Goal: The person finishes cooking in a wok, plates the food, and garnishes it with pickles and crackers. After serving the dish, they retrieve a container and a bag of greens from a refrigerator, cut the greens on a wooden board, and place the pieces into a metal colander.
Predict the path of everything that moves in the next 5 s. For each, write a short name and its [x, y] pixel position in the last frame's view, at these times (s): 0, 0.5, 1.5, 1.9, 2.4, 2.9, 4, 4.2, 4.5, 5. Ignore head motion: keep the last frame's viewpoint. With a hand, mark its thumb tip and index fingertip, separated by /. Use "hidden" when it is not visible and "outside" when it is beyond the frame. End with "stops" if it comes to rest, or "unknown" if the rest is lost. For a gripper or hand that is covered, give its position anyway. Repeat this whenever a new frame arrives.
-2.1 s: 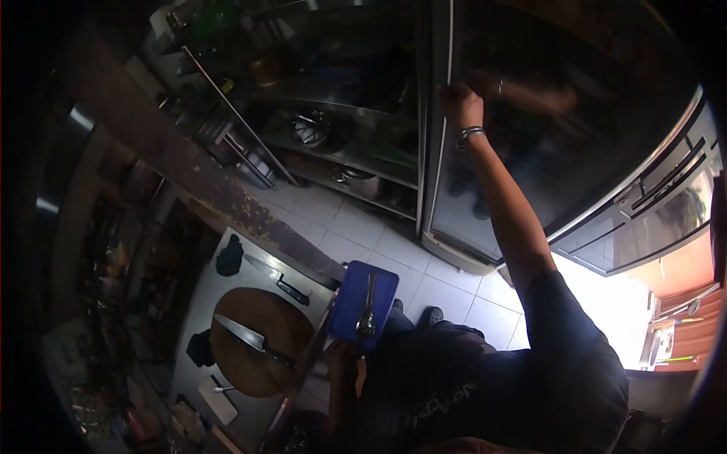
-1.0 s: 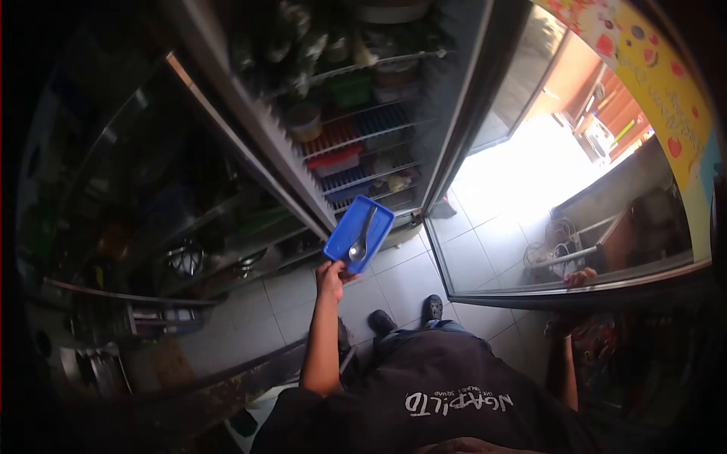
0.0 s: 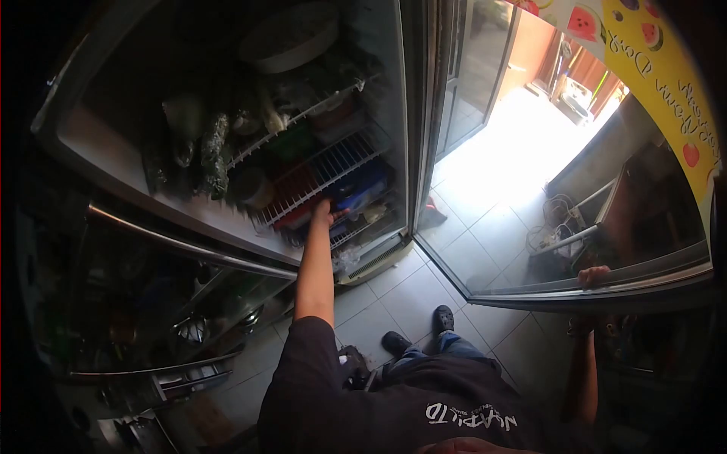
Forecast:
glass refrigerator door: [568, 182] [559, 171] [526, 178] [414, 327] [399, 437] [403, 385] [352, 407] stops
bag of leafy greens: hidden hidden [159, 118] outside outside outside outside outside outside outside
left hand: [333, 192]/[336, 190] [364, 197]/[362, 199] [158, 158]/[127, 135] outside outside outside outside outside outside outside
right hand: [611, 285]/[599, 272] [610, 285]/[601, 279] [514, 304]/[512, 288] [412, 334]/[403, 319] [300, 329]/[277, 304] [284, 322]/[267, 285] outside outside outside outside

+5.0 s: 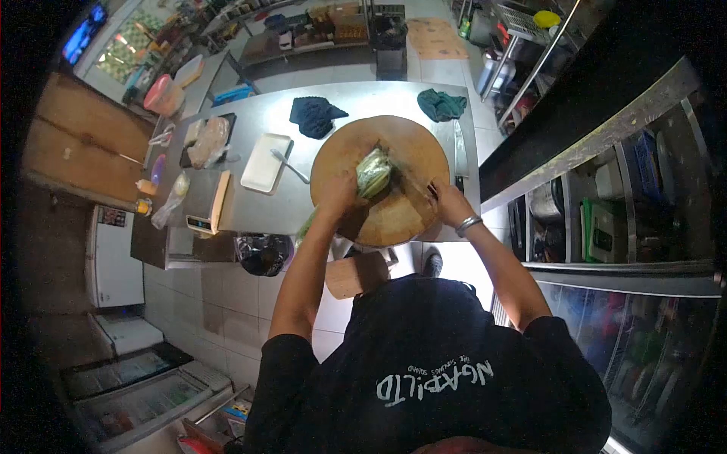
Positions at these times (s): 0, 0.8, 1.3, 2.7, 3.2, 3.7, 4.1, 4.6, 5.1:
bag of leafy greens: [357, 187] [352, 188] [351, 199] [353, 205] [348, 198] [359, 151] [343, 174] stops
large black-handled chef's knife: [413, 182] [411, 176] [398, 185] [389, 190] [371, 173] [463, 220] [459, 166] [408, 140] [408, 141]
stem ends of greens: hidden hidden hidden hidden hidden [389, 169] [398, 171] [368, 226] [273, 275]
left hand: [366, 198]/[351, 170] [365, 194]/[360, 165] [360, 195]/[354, 183] [368, 189]/[366, 190] [364, 195]/[357, 190] [387, 145]/[370, 137] [408, 181]/[395, 156] [377, 233]/[367, 218] [247, 275]/[261, 265]
right hand: [425, 195]/[431, 188] [441, 220]/[451, 219] [428, 230]/[438, 225] [423, 225]/[425, 220] [397, 214]/[403, 211] [476, 267]/[481, 260] [466, 215]/[473, 201] [410, 186]/[422, 159] [410, 193]/[424, 161]

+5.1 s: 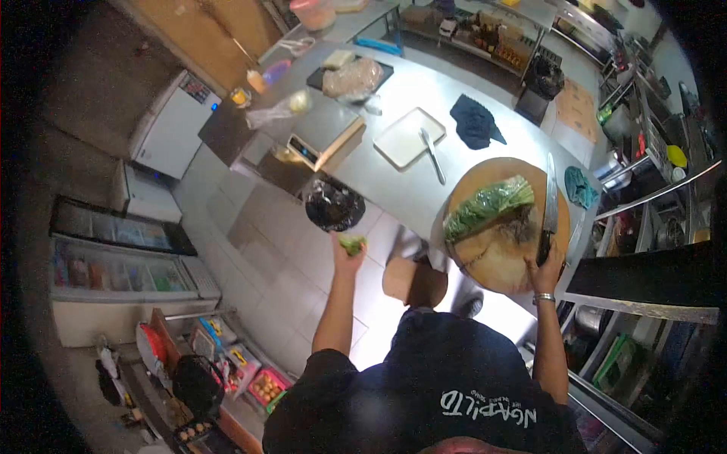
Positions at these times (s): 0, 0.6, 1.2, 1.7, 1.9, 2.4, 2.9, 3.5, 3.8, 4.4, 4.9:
bag of leafy greens: [488, 208] [488, 208] [488, 208] [488, 208] [488, 208] [488, 208] [488, 208] [488, 208] [487, 206] [484, 204] [488, 225]
large black-handled chef's knife: [549, 207] [621, 208] stops
metal colander: hidden hidden hidden hidden hidden hidden hidden [665, 222] [643, 245] [591, 369] [568, 220]
left hand: [326, 230]/[345, 227] [412, 296]/[413, 297] [597, 333]/[617, 306] [681, 305]/[700, 270] [660, 306]/[677, 299] [643, 303]/[657, 319] [636, 305]/[654, 323] [643, 301]/[663, 313] [664, 296]/[689, 287] [562, 227]/[559, 183] [505, 238]/[507, 209]
right hand: [526, 252]/[553, 234] [514, 364]/[531, 360] [596, 342]/[604, 342] [644, 277]/[645, 280] [663, 261]/[661, 263] [667, 232]/[665, 235] [669, 225]/[666, 230] [655, 238]/[651, 241] [633, 268]/[629, 268] [572, 406]/[566, 408] [592, 274]/[590, 270]

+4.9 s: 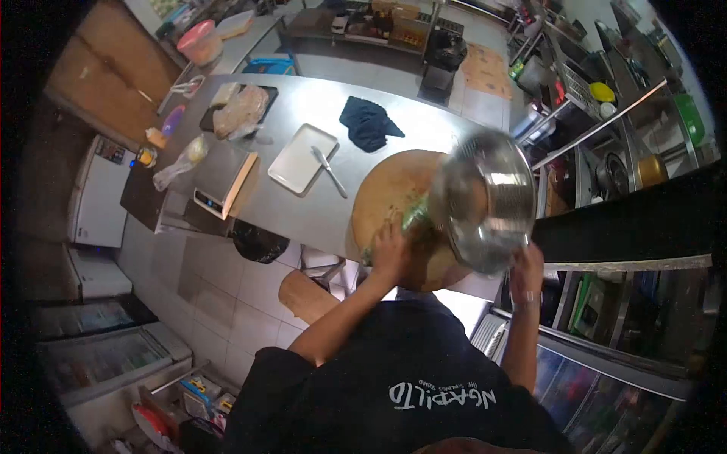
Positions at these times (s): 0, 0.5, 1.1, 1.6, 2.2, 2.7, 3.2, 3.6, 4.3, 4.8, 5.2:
bag of leafy greens: [403, 225] [410, 223] [403, 223] [403, 222] [401, 234] [400, 240] [400, 236] [366, 228] [401, 219] [405, 224] [408, 225]
large black-handled chef's knife: [464, 189] [464, 189] [464, 189] [481, 209] [445, 229] [447, 239] [423, 207] [431, 231] [435, 213] [427, 227] [403, 194]
metal colander: [483, 201] [398, 113] stops
left hand: [418, 239]/[410, 211] [407, 244]/[411, 216] [397, 246]/[403, 209] [423, 231]/[413, 192] [413, 220]/[412, 202] [420, 223]/[418, 207] [421, 225]/[420, 210] [401, 221]/[391, 198] [409, 235]/[395, 195] [409, 237]/[398, 198] [408, 235]/[401, 200]
right hand: [526, 246]/[523, 242] [422, 121]/[439, 106] [465, 195]/[475, 180] [479, 252]/[487, 245] [465, 279]/[473, 276] [468, 286]/[478, 286] [441, 245]/[450, 243] [450, 269]/[460, 267] [459, 266]/[469, 263] [454, 270]/[464, 267] [424, 234]/[435, 231]

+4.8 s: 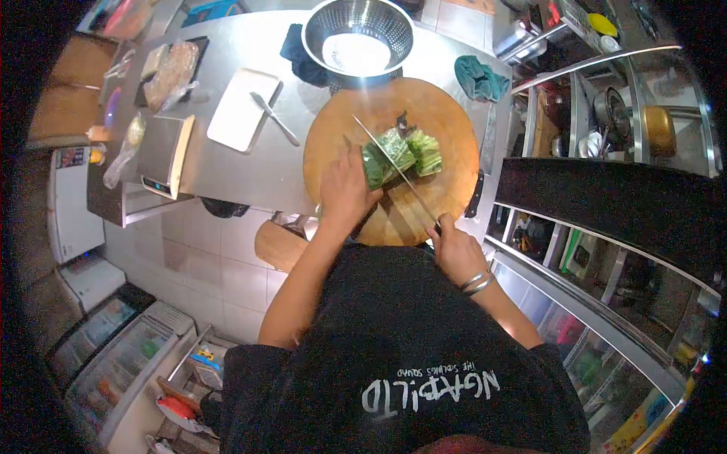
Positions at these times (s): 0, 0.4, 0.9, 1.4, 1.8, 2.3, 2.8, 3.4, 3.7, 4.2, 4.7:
bag of leafy greens: [373, 165] [375, 166] [353, 139] [359, 153] [363, 153] [361, 152] [356, 156] [362, 152] [355, 155] [357, 151] [359, 148]
large black-handled chef's knife: [398, 173] [364, 132] [386, 159] [376, 159] [361, 148] [371, 158] [352, 164] [332, 144] [341, 152] [343, 177] [318, 158]
left hand: [376, 188]/[357, 144] [374, 187]/[360, 146] [366, 158]/[330, 123] [351, 177]/[330, 140] [350, 179]/[335, 144] [352, 179]/[325, 143] [347, 187]/[326, 168] [340, 190]/[335, 169] [340, 193]/[323, 172] [333, 197]/[325, 182] [334, 199]/[332, 187]
right hand: [432, 229]/[445, 223] [394, 182]/[407, 177] [415, 209]/[426, 203] [413, 214]/[427, 207] [394, 191]/[410, 183] [405, 208]/[417, 199] [397, 217]/[412, 208] [371, 189]/[385, 182] [380, 199]/[393, 188] [394, 223]/[407, 211] [369, 201]/[381, 193]

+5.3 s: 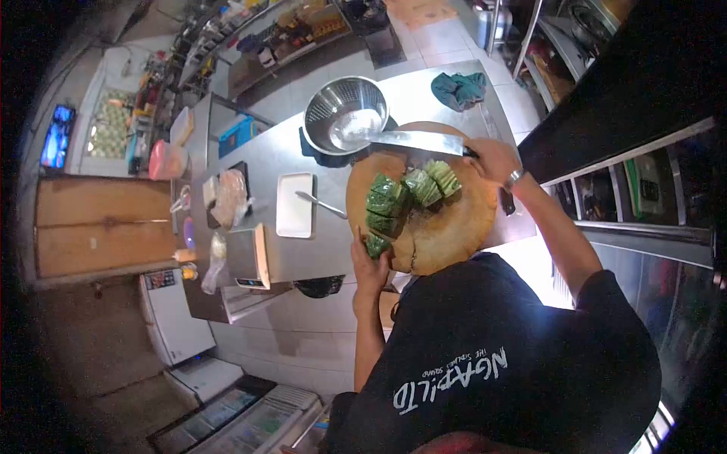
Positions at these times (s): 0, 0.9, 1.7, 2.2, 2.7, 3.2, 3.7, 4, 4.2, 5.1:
large black-handled chef's knife: [420, 142] [400, 160] stops
metal colander: [345, 116] [339, 116] [320, 260] [306, 250] stops
plastic-wrapped leafy tip of greens: [376, 244] [344, 287] [301, 313] [302, 285] [311, 268] [317, 256] [311, 248] [322, 249] [322, 247] [309, 259]
left hand: [383, 250]/[356, 225] [347, 296]/[326, 278] [290, 320]/[292, 307] [303, 287]/[289, 279] [320, 277]/[303, 254] [318, 257]/[306, 249] [318, 253]/[303, 239] [325, 258]/[301, 233] [316, 259]/[312, 246] [390, 225]/[357, 189]
right hand: [471, 158]/[468, 141] [375, 117]/[366, 116] [357, 272]/[352, 272] [321, 272]/[314, 260] [314, 254]/[311, 248] [334, 251]/[327, 245] [320, 250]/[320, 245] [326, 234]/[330, 231] [330, 221]/[331, 220] [374, 209]/[376, 183]

